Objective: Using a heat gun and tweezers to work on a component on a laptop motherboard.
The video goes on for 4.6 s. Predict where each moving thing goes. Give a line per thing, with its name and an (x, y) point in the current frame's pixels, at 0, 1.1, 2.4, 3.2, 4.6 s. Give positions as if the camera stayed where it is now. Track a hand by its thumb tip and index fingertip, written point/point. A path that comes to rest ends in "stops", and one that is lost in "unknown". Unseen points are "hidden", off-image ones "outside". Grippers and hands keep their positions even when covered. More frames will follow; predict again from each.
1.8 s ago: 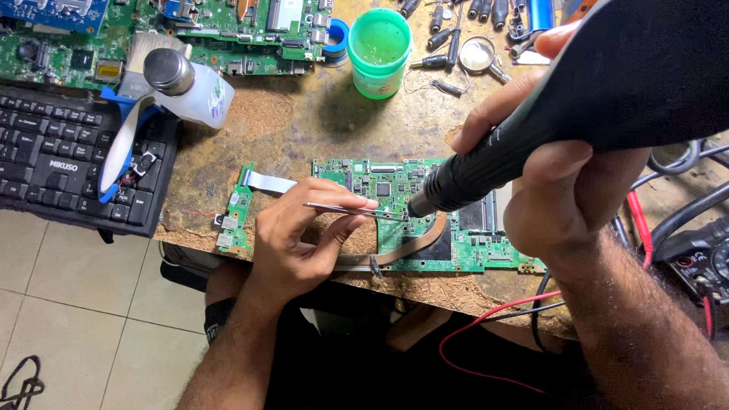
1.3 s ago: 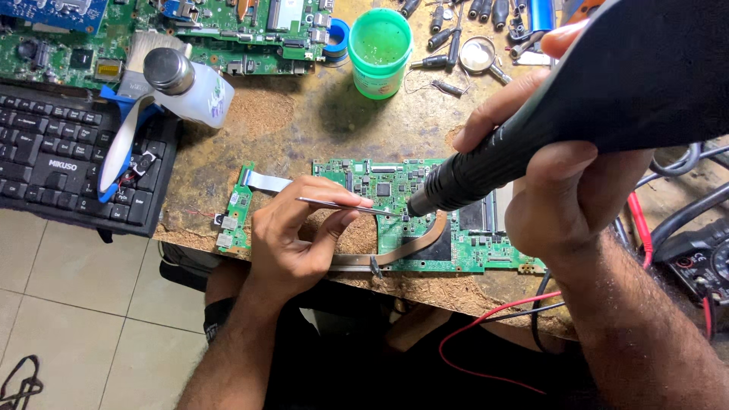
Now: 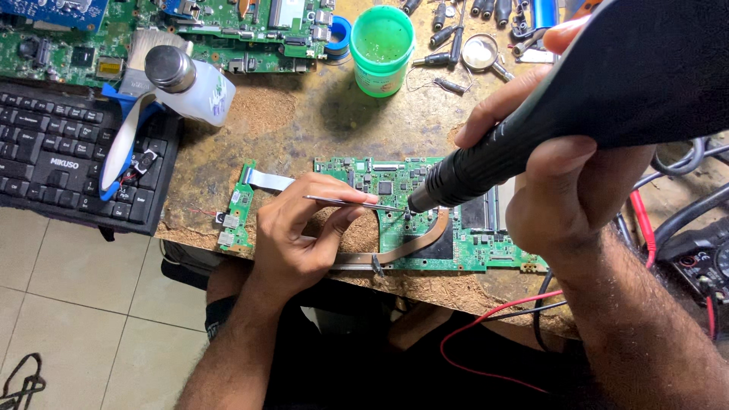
right hand: (571, 142)/(520, 86) (573, 139)/(539, 77) (572, 135)/(543, 70) (577, 138)/(512, 107) (584, 136)/(500, 126)

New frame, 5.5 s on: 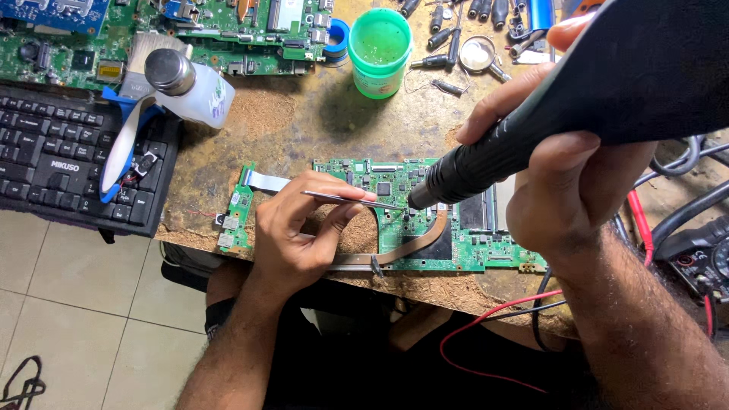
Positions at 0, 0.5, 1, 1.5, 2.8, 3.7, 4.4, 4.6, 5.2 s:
black heat gun: (579, 100) (579, 101) (580, 99) (581, 100) (603, 89) (568, 87) (586, 79) (600, 77) (606, 78)
metal tweezers: (350, 200) (353, 200) (352, 200) (351, 199) (356, 169) (356, 178) stops
left hand: (360, 201)/(364, 200) (362, 202)/(366, 198) (362, 203)/(366, 199) (359, 201)/(365, 198) (363, 176)/(364, 166) (365, 181)/(364, 175) stops
right hand: (573, 135)/(511, 104) (573, 136)/(531, 83) (578, 138)/(522, 94) (577, 138)/(520, 95) (630, 117)/(615, 34) (590, 110)/(576, 47) (590, 114)/(602, 34) (593, 108)/(563, 59) (592, 107)/(557, 55)

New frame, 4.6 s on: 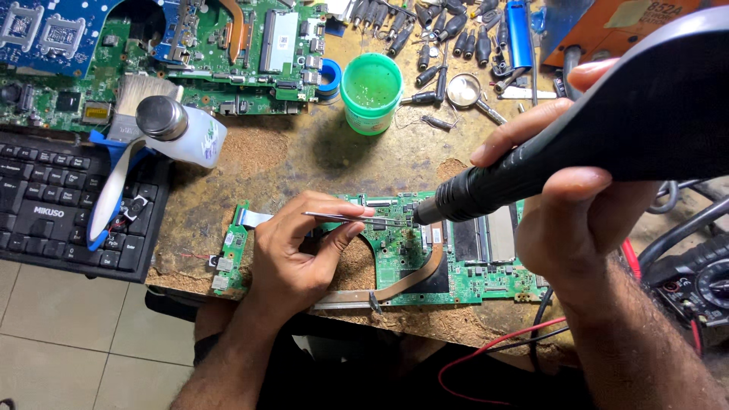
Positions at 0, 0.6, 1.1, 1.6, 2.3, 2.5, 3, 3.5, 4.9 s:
black heat gun: (589, 139) (595, 141) (578, 140) (571, 140) (565, 144) stops
right hand: (587, 178)/(551, 113) (587, 178)/(545, 109) (590, 180)/(586, 99) stops

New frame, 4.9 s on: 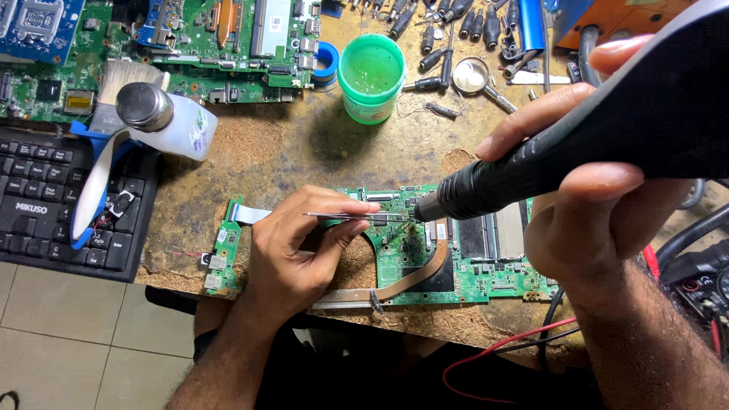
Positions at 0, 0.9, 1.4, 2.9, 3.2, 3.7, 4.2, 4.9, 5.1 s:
right hand: (620, 177)/(614, 77) (630, 174)/(602, 78) (632, 173)/(609, 75) (629, 167)/(608, 80) (632, 175)/(611, 82) (632, 166)/(598, 82) (636, 167)/(610, 79) (637, 173)/(606, 78) (635, 176)/(610, 82)

